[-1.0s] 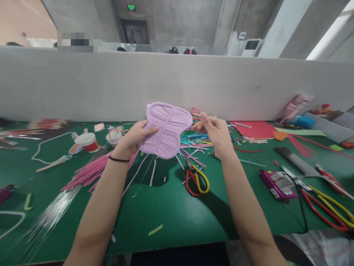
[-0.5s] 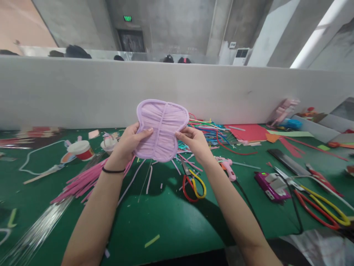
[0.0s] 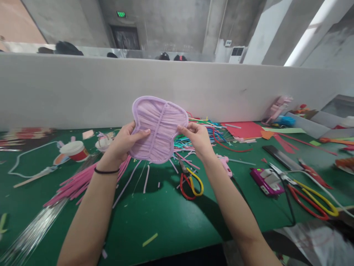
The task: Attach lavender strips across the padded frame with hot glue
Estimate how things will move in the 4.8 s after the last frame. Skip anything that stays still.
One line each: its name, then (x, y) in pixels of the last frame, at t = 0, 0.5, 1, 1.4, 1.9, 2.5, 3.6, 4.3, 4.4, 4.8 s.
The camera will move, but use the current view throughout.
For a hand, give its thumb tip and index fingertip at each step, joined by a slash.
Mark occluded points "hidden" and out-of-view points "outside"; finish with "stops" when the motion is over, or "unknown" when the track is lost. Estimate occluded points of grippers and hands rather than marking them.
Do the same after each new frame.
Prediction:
lavender butterfly-shaped padded frame: (158, 129) (156, 130) (155, 126) (156, 124) (154, 122) (147, 117) (143, 110) (156, 129) (156, 129) (152, 128)
left hand: (152, 131)/(151, 125) (151, 131)/(149, 126) (150, 129)/(148, 123) (150, 129)/(148, 123) (149, 127)/(148, 121) (140, 121)/(138, 115) unknown
right hand: (177, 127)/(182, 131) (181, 124)/(179, 132) (177, 125)/(177, 136) (172, 129)/(173, 138) (164, 141)/(169, 148) (157, 144)/(160, 149) (158, 142)/(157, 140) (183, 122)/(181, 127) (184, 122)/(182, 129) (179, 124)/(178, 130)

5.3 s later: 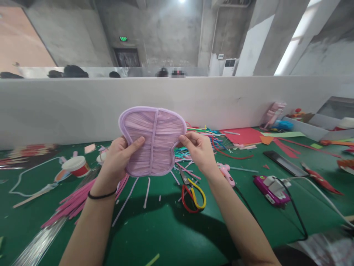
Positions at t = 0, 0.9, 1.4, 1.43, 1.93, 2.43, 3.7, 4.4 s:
lavender butterfly-shaped padded frame: (153, 140) (165, 152) (166, 152) (166, 152) (152, 146) (128, 137) (166, 150) (182, 182)
left hand: (146, 139)/(147, 136) (159, 153)/(156, 155) (158, 152)/(155, 155) (159, 152)/(155, 155) (146, 149)/(142, 148) (122, 139)/(119, 134) unknown
right hand: (178, 136)/(178, 142) (180, 141)/(180, 133) (200, 126)/(197, 132) (202, 125)/(199, 132) (210, 118)/(205, 139) (186, 134)/(184, 138) (185, 131)/(186, 137) (204, 172)/(204, 179)

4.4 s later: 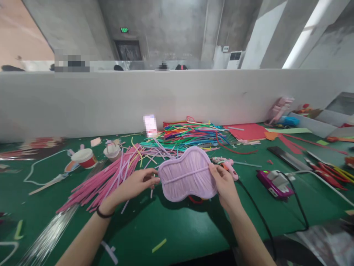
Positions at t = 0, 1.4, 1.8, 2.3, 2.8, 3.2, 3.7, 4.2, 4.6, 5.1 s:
lavender butterfly-shaped padded frame: (188, 174) (174, 180) (180, 177) (177, 176) stops
pink hot glue gun: (227, 165) (230, 162) (203, 154) (181, 174) stops
left hand: (162, 179)/(161, 180) (156, 175)/(156, 177) (162, 183)/(162, 169) (157, 186)/(162, 169) stops
right hand: (210, 165)/(209, 172) (228, 165)/(237, 166) (199, 162)/(212, 158) (187, 179)/(192, 171) (185, 180)/(188, 173) (185, 180)/(188, 173) (186, 180)/(188, 173) (187, 181)/(188, 174) stops

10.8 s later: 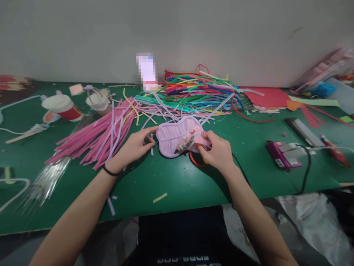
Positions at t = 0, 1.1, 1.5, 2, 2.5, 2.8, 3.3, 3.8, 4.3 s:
pink hot glue gun: (195, 140) (199, 137) (202, 136) (204, 135) (206, 134) (207, 133) (210, 134) stops
left hand: (156, 144)/(161, 129) (155, 144)/(156, 122) stops
right hand: (200, 146)/(201, 139) (204, 143)/(206, 138) (207, 141)/(209, 137) (209, 141)/(211, 136) (212, 141)/(214, 136) (209, 140)/(215, 134) (209, 141)/(215, 135) (209, 143)/(214, 137) (210, 144)/(214, 138)

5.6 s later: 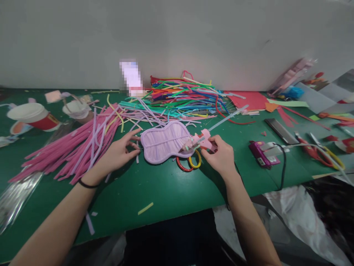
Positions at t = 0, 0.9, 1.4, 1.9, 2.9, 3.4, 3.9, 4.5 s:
lavender butterfly-shaped padded frame: (166, 143) (166, 154) stops
pink hot glue gun: (201, 141) (203, 135) (185, 145) (183, 148) stops
left hand: (143, 151)/(141, 131) (160, 128)/(155, 131) (139, 132)/(139, 131) (151, 156)/(146, 136) (152, 157)/(147, 140) unknown
right hand: (202, 148)/(207, 143) (198, 144)/(208, 139) (186, 154)/(194, 148) (184, 155)/(191, 148) (185, 155)/(188, 150) stops

